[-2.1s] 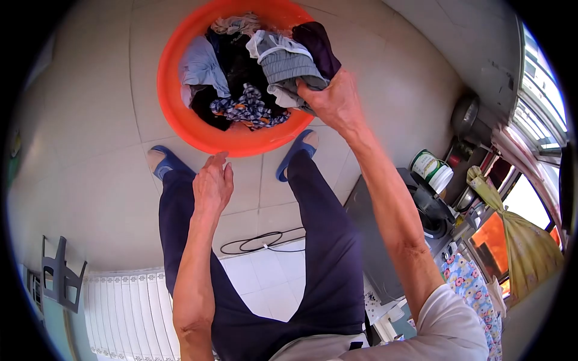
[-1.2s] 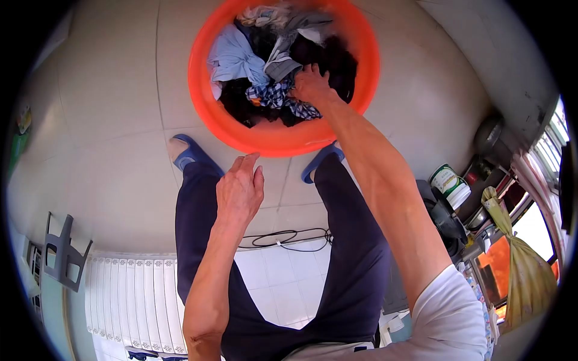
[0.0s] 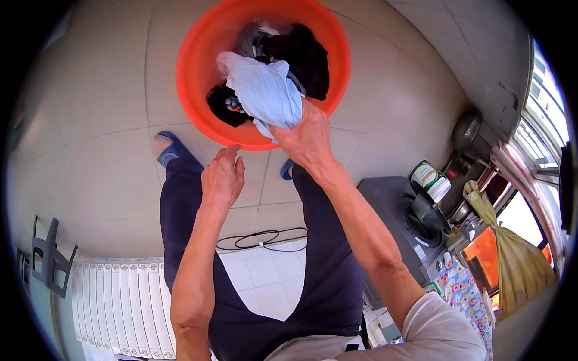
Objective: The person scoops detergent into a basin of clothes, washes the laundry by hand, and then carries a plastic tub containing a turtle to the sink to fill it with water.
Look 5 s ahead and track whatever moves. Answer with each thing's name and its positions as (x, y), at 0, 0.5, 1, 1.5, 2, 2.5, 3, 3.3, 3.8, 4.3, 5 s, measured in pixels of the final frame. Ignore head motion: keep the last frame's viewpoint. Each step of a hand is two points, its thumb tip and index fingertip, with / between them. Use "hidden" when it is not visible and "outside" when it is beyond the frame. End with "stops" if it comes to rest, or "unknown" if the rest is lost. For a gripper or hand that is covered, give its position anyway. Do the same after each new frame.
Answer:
grey garment with white trim: (256, 41) (256, 41) (256, 41) (265, 60) (259, 84) (319, 112) (295, 85) (281, 67) (274, 55) (288, 54) (288, 54)
light blue garment: (269, 95) (218, 59) (218, 59) (218, 59) (218, 59) (218, 59) (218, 59) (218, 59) (218, 59) (193, 60) (227, 83)
black garment: hidden hidden hidden hidden (252, 111) (265, 75) (261, 58) (250, 56) stops
cream crumpled cloth: (257, 65) (267, 106) (254, 89) (221, 102) stops
left hand: (239, 160)/(237, 148) (239, 160)/(236, 149) (236, 151)/(234, 139) (230, 158)/(228, 145) (238, 162)/(236, 149) (241, 159)/(239, 145) (244, 155)/(242, 142) (236, 154)/(234, 142) (232, 147)/(231, 134) (222, 149)/(219, 137) (240, 162)/(237, 149)
right hand: (275, 123)/(282, 106) (262, 134)/(251, 105) (240, 88)/(234, 76) (242, 51)/(252, 20) (278, 94)/(277, 77) (330, 132)/(349, 135) (306, 111)/(312, 99) (263, 99)/(294, 69) (283, 76)/(290, 69) (208, 79)/(211, 40) (269, 95)/(258, 72)

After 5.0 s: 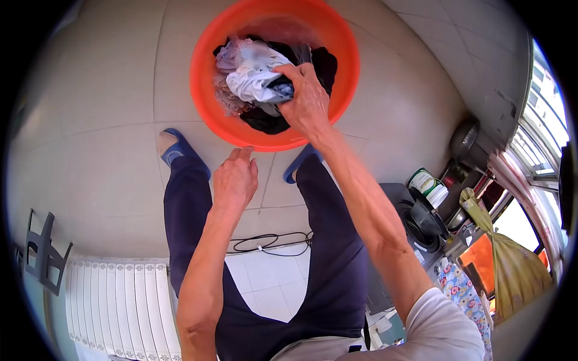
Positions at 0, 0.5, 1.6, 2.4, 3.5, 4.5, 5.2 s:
grey garment with white trim: (304, 54) (304, 54) (282, 71) (273, 78) (308, 59) stops
dark maroon garment: (324, 68) (324, 68) (324, 68) (327, 61) (321, 60) (326, 40) (326, 40)
light blue garment: (256, 79) (267, 99) (235, 52) (235, 52) (235, 52) (235, 52) (253, 70)
left hand: (253, 162)/(249, 149) (255, 160)/(255, 148) (256, 151)/(256, 140) (245, 155)/(246, 143) (251, 158)/(251, 146) (244, 151)/(244, 139) (244, 155)/(243, 142)
right hand: (286, 97)/(277, 73) (292, 126)/(279, 103) (273, 100)/(289, 76) (296, 74)/(303, 81) (312, 86)/(335, 62) (276, 63)/(291, 44) (265, 83)/(267, 69)

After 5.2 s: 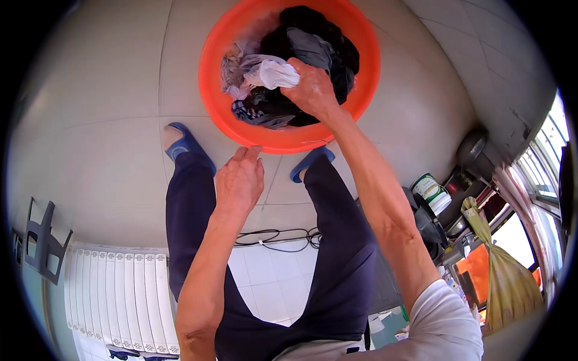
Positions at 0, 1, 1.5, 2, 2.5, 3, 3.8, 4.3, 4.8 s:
grey garment with white trim: (312, 50) (312, 50) (312, 50) (312, 50) (312, 50) (312, 50) (319, 72) (372, 127) (319, 101)
dark maroon garment: (334, 36) (334, 36) (334, 36) (334, 36) (334, 36) (334, 36) (369, 64) (388, 82) (340, 74)
light blue garment: (274, 73) (278, 94) (260, 59) (289, 105) stops
cream crumpled cloth: (233, 65) (233, 65) (233, 65) (233, 62) (306, 88) (275, 61) stops
left hand: (258, 164)/(257, 150) (262, 160)/(262, 148) (254, 161)/(254, 147) (253, 159)/(252, 146) (264, 160)/(264, 145) (261, 159)/(262, 146) (263, 166)/(263, 153) (268, 170)/(268, 156) (267, 175)/(267, 161)
right hand: (284, 86)/(286, 71) (274, 132)/(274, 103) (254, 96)/(256, 79) (236, 78)/(238, 64) (302, 123)/(316, 100) (280, 85)/(288, 75) (296, 58)/(312, 52) (369, 129)/(383, 125) (330, 102)/(347, 93)

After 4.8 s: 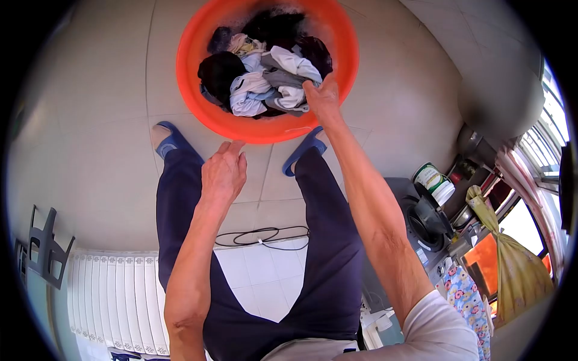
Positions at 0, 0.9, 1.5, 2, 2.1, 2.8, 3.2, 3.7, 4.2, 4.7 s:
grey garment with white trim: (289, 79) (287, 57) (303, 50) (285, 101) (278, 103) (304, 64) (304, 64) (304, 64) (304, 71) (304, 76)
dark maroon garment: (314, 54) (313, 31) stops
light blue garment: (248, 93) (248, 93) (248, 93) (248, 93) (248, 93) (248, 93) (248, 93) (302, 32) (287, 35) (287, 35)
navy floral garment: hidden hidden (198, 65) (228, 68) (210, 54) stops
black garment: (274, 27) (274, 27) (267, 60) (268, 60) (265, 67) (275, 74) (250, 62) stops
left hand: (241, 158)/(241, 145) (229, 150)/(228, 135) (234, 153)/(234, 138) (236, 149)/(237, 136) (239, 150)/(240, 137) (222, 144)/(224, 131) (219, 142)/(221, 128) (220, 141)/(222, 130) (219, 137)/(220, 124) (225, 137)/(227, 125)
right hand: (304, 81)/(322, 72) (227, 90)/(215, 76) (281, 65)/(310, 39) (286, 110)/(297, 89) (287, 115)/(288, 93) (246, 84)/(237, 75) (238, 55)/(249, 24) (255, 49)/(262, 33) (278, 63)/(293, 43) (273, 90)/(281, 69)

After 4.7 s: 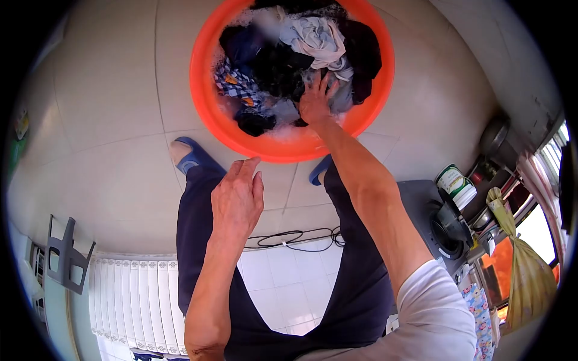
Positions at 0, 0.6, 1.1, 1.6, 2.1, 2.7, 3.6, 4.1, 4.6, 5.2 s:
grey garment with white trim: (336, 90) (336, 96) (336, 96) (336, 96) (313, 84) (295, 93) (327, 78) (326, 86) stops
light blue garment: (314, 39) (308, 46) (307, 74) (339, 73) (338, 67) (306, 69) (326, 59) (329, 57) (329, 57) (312, 57)
navy floral garment: (237, 84) (237, 84) (237, 84) (237, 84) (237, 84) (233, 85) (243, 97) stops
left hand: (256, 176)/(256, 161) (257, 179)/(256, 163) (260, 187)/(259, 171) (263, 184)/(261, 169) (264, 180)/(263, 163) (253, 185)/(251, 171) (259, 187)/(258, 171) (262, 189)/(261, 173) (250, 184)/(250, 168) (257, 181)/(261, 166)
right hand: (299, 102)/(308, 79) (283, 37)/(299, 1) (325, 100)/(339, 70) (358, 88)/(369, 57) (300, 71)/(303, 47) (251, 115)/(244, 104) (303, 104)/(321, 65) (310, 102)/(321, 96) (249, 62)/(268, 34) (302, 48)/(313, 29)

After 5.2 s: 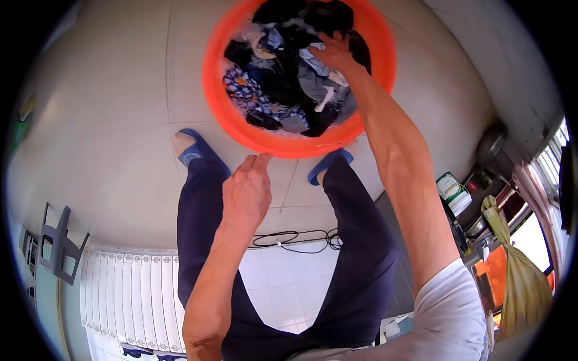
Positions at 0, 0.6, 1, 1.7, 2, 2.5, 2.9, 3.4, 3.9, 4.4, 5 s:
light blue garment: (318, 60) (334, 65) (334, 65) (334, 65) (334, 65) (334, 65) (334, 65) (334, 65) (334, 65) hidden hidden
left hand: (263, 171)/(268, 157) (274, 254)/(284, 233) (201, 317)/(191, 302) (224, 333)/(216, 325) (260, 333)/(256, 327) (250, 344)/(244, 335) (258, 348)/(257, 342) (291, 336)/(290, 331) (215, 345)/(212, 338) (149, 335)/(146, 328) (116, 319)/(119, 318)
right hand: (309, 50)/(320, 32) (454, 138)/(428, 113) (471, 219)/(456, 216) (476, 316)/(473, 304) (483, 335)/(470, 337) outside outside outside/(406, 351) outside (96, 312)/(110, 317) unknown

